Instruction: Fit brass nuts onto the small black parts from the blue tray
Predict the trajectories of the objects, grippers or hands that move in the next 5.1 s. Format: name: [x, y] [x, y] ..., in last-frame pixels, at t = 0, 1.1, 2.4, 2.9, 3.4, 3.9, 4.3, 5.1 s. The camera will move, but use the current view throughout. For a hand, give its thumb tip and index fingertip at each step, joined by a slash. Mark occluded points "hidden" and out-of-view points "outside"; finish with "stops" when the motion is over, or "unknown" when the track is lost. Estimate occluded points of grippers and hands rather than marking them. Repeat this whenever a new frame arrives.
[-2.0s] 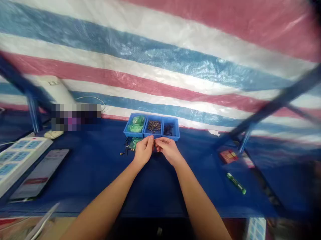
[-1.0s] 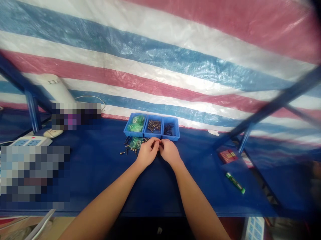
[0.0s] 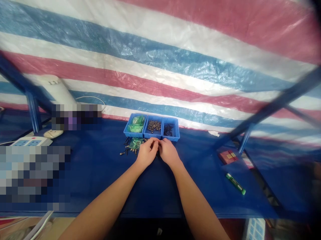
left hand: [157, 142]/[160, 143] [156, 140]/[158, 140] [155, 139]/[156, 144] [153, 138]/[154, 145] [154, 138]/[155, 144] [153, 138]/[154, 144] [154, 138]/[155, 143] [153, 138]/[154, 146]
right hand: [159, 145]/[157, 146] [161, 137]/[160, 137] [157, 139]/[157, 138] stops

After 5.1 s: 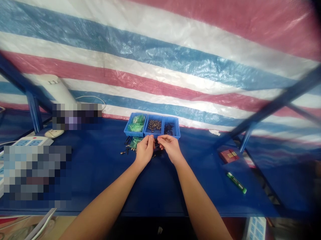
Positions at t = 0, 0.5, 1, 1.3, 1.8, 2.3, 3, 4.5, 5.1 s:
left hand: [153, 137]/[154, 145] [155, 138]/[156, 146] [157, 139]/[157, 146] [157, 139]/[157, 140] [160, 141]/[159, 140] [157, 139]/[156, 139] [157, 139]/[157, 141] [157, 138]/[157, 138] [156, 138]/[157, 138]
right hand: [158, 138]/[158, 138] [163, 143]/[161, 142] [162, 145]/[160, 146] [161, 140]/[158, 141] [158, 138]/[157, 138] stops

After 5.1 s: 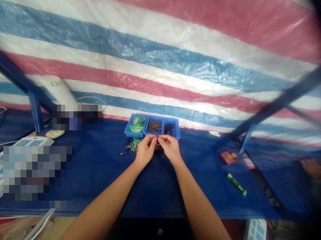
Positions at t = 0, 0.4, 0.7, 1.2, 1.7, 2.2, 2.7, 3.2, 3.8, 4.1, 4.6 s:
small black part: [157, 137] [157, 137] [156, 137] [165, 134] hidden hidden hidden hidden hidden hidden hidden
left hand: [156, 139]/[157, 139] [156, 139]/[157, 140] [155, 139]/[156, 145] [155, 138]/[157, 142] [156, 140]/[157, 144] [157, 140]/[158, 144] [156, 140]/[158, 143] [156, 139]/[158, 138] [153, 137]/[153, 146] [154, 138]/[155, 142] [155, 138]/[155, 138]
right hand: [159, 139]/[158, 137] [158, 139]/[158, 138] [157, 139]/[156, 138] [168, 133]/[167, 133] [166, 143]/[165, 142] [163, 142]/[163, 143] [164, 144]/[163, 144] [159, 138]/[156, 139] [156, 141]/[153, 138] stops

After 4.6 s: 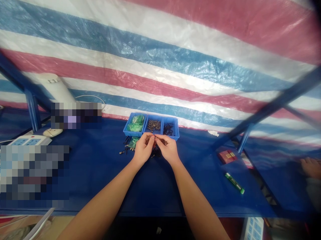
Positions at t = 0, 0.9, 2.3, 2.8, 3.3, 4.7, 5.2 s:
left hand: [154, 137]/[154, 138] [154, 137]/[154, 137] [151, 136]/[151, 147] [148, 136]/[149, 146] [151, 136]/[151, 147] [157, 140]/[158, 138] [154, 138]/[155, 141]
right hand: [156, 139]/[154, 136] [156, 139]/[155, 135] [154, 140]/[153, 138] [155, 146]/[153, 143] [155, 146]/[153, 145] [160, 136]/[159, 134] [157, 138]/[157, 135]

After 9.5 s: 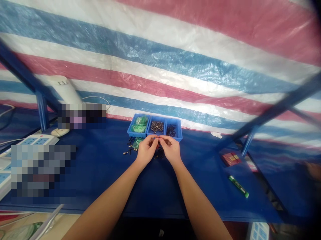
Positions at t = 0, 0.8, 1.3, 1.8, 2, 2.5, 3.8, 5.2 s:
left hand: [157, 140]/[158, 139] [156, 138]/[156, 143] [156, 138]/[157, 145] [157, 139]/[157, 145] [157, 140]/[158, 145] [158, 140]/[158, 146] [153, 136]/[154, 140] [155, 137]/[154, 145]
right hand: [160, 139]/[158, 137] [159, 140]/[158, 136] [164, 137]/[164, 134] [165, 142]/[163, 141] [164, 146]/[163, 143] [164, 145]/[163, 145] [156, 142]/[155, 139] [160, 139]/[159, 135]

